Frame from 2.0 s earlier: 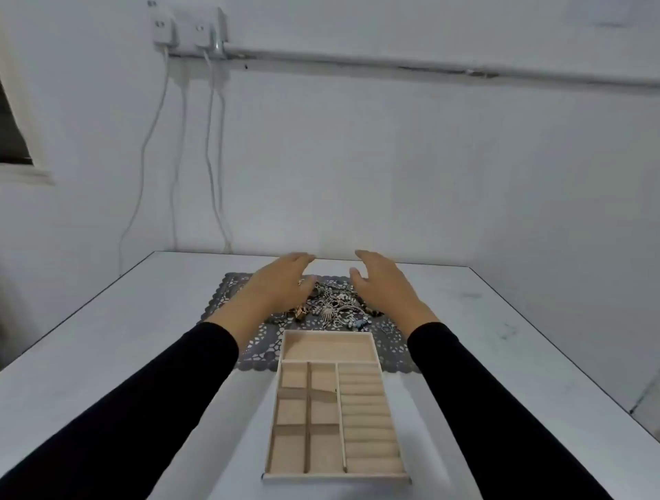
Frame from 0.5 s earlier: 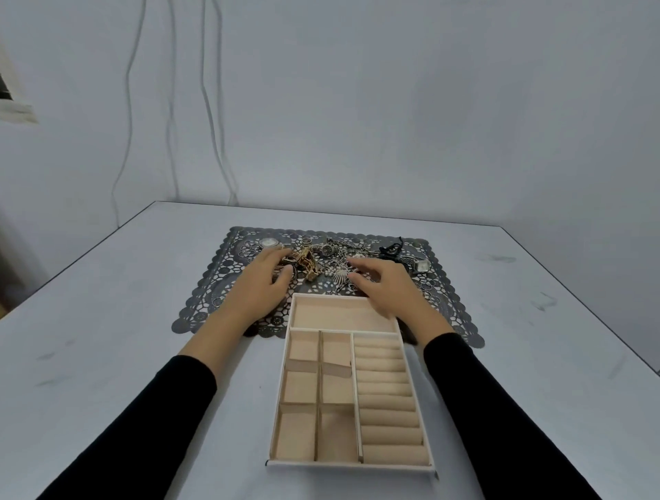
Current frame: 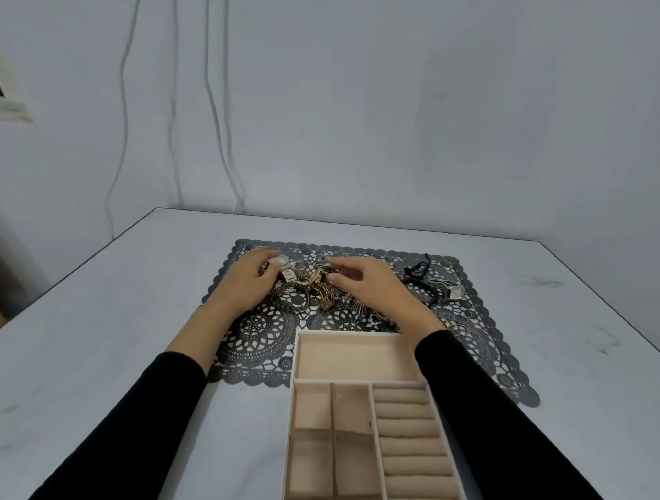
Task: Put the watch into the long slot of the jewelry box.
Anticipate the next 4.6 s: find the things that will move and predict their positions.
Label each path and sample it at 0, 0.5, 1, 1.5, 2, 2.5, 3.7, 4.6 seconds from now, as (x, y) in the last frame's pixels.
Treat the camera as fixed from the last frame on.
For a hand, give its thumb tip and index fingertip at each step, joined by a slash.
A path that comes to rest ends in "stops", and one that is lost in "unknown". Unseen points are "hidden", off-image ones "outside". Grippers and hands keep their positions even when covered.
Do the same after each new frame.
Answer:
silver watch with white dial: (283, 266) (283, 266) (284, 264) (284, 260) (285, 249) (284, 249) (303, 338) (308, 341)
gold watch: (324, 292) (321, 288) (323, 286) (325, 283) (333, 265) (352, 257) (380, 287) (380, 292)
left hand: (281, 259)/(282, 252) (284, 260)/(285, 248) (286, 262)/(288, 252) (288, 257)/(294, 246) (288, 243)/(293, 233) (286, 242)/(292, 229) (305, 322)/(310, 306) (308, 330)/(316, 314)
right hand: (329, 276)/(325, 258) (317, 271)/(308, 264) (317, 275)/(310, 266) (317, 276)/(315, 272) (330, 261)/(329, 252) (353, 253)/(353, 240) (383, 280)/(382, 262) (385, 281)/(384, 263)

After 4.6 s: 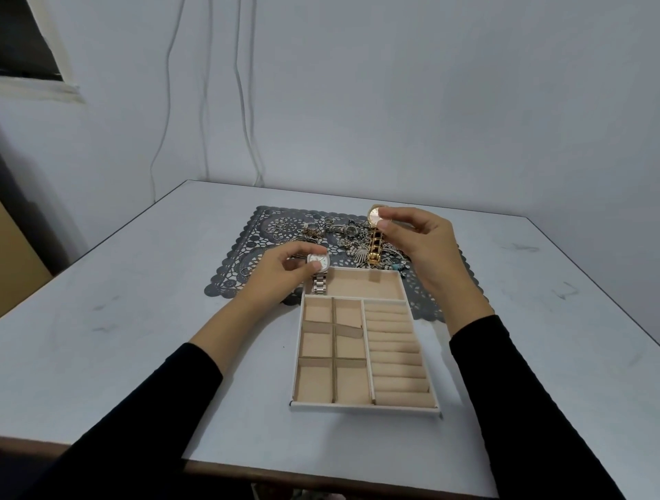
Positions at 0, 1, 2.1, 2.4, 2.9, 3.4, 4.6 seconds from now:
gold watch: (375, 231) (374, 232) (364, 245) (348, 256) (338, 268) (339, 272) (340, 274)
left hand: (319, 265)/(325, 253) (318, 267)/(326, 257) (293, 285)/(287, 263) stops
right hand: (379, 223)/(380, 211) (378, 226)/(378, 214) (368, 241)/(368, 227) (352, 254)/(350, 239) (340, 271)/(339, 257) (339, 275)/(338, 263) (343, 277)/(339, 259)

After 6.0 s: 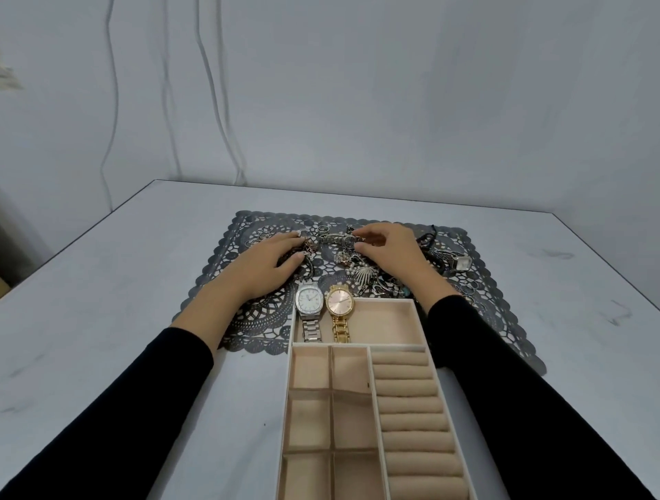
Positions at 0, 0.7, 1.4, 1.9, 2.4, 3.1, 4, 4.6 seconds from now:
slim silver watch with dark dial: (336, 239) (336, 239) (346, 233) (355, 226) (353, 226) (360, 212) (383, 285) (366, 319)
small metal ring: hidden hidden hidden (324, 229) (326, 229) (322, 217) (299, 280) (289, 276)
left hand: (303, 253)/(305, 236) (303, 252)/(305, 234) (297, 240)/(300, 227) (323, 229)/(328, 225) (324, 230)/(326, 228) (321, 218)/(321, 213) (291, 286)/(293, 279) (281, 286)/(283, 276)
right hand: (355, 244)/(353, 231) (354, 246)/(355, 237) (362, 230)/(359, 224) (364, 218)/(359, 209) (360, 217)/(357, 207) (370, 202)/(370, 195) (396, 266)/(389, 254) (374, 301)/(366, 286)

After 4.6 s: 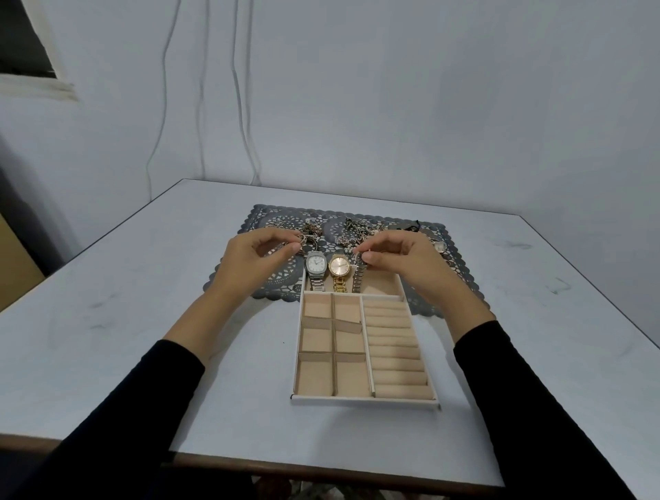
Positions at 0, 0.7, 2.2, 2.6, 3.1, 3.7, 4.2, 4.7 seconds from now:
small metal ring: (302, 240) (306, 242) (307, 247) (308, 248) (307, 250) (310, 255) (313, 282) (317, 301)
left hand: (296, 248)/(298, 239) (298, 250)/(301, 241) (300, 254)/(302, 247) (301, 256)/(303, 249) (302, 257)/(304, 250) (303, 262)/(306, 256) (305, 289)/(308, 281) (309, 302)/(315, 294)
right hand: (365, 258)/(359, 248) (360, 266)/(356, 259) (356, 265)/(350, 256) (356, 267)/(349, 256) (358, 270)/(354, 256) (360, 264)/(356, 250) (411, 281)/(411, 262) (424, 303)/(423, 285)

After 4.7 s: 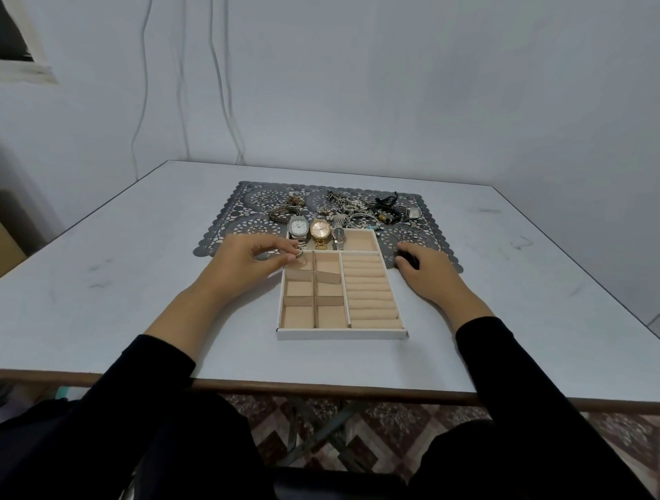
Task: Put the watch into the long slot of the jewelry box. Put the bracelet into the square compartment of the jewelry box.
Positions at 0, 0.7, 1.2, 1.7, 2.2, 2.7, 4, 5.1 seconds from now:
black bead bracelet: (388, 215) (388, 215) (388, 215) (388, 215) (388, 215) (388, 211) (387, 203) (358, 204)
bronze chain bracelet: (283, 213) (283, 213) (283, 213) (283, 213) (283, 213) (282, 211) (283, 204) (267, 207)
left hand: (293, 256)/(297, 250) (294, 263)/(299, 253) (293, 256)/(297, 246) (273, 229)/(273, 215) (282, 217)/(286, 206) (283, 216)/(286, 210) (280, 194)/(283, 189) (261, 188)/(263, 180)
right hand: (398, 258)/(398, 243) (397, 257)/(397, 244) (398, 257)/(397, 243) (395, 245)/(395, 235) (386, 222)/(384, 210) (387, 216)/(383, 211) (396, 191)/(392, 187) (371, 185)/(367, 178)

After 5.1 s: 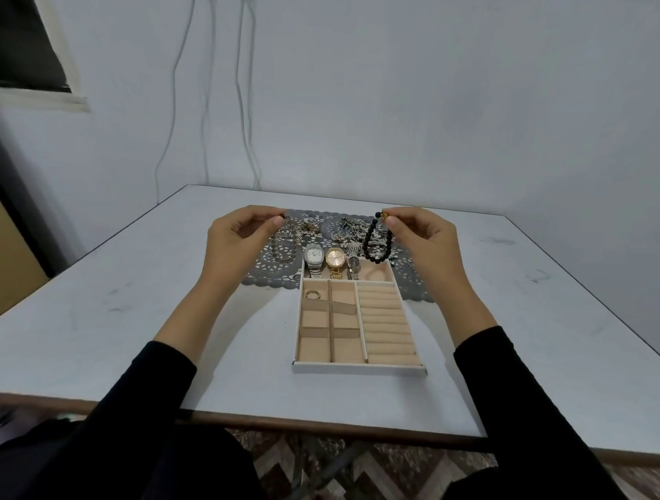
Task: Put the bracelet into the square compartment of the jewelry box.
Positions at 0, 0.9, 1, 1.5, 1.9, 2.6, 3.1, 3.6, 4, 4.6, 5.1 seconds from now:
black bead bracelet: (377, 238) (345, 305) (347, 306) (346, 309) (344, 316) (339, 319) (339, 319) (340, 318) stops
left hand: (280, 220)/(283, 212) (284, 216)/(285, 207) (284, 218)/(285, 207) (286, 219)/(287, 209) (288, 221)/(289, 211) (289, 223)/(290, 214) (291, 224)/(291, 215) (292, 225)/(292, 215) (290, 227)/(290, 217) stops
right hand: (390, 219)/(386, 212) (355, 284)/(344, 277) (356, 286)/(346, 281) (355, 288)/(345, 287) (357, 299)/(344, 303) (341, 309)/(335, 305) (340, 311)/(329, 310) (334, 310)/(331, 304) (344, 304)/(334, 297) (345, 308)/(334, 302) (342, 312)/(334, 304)

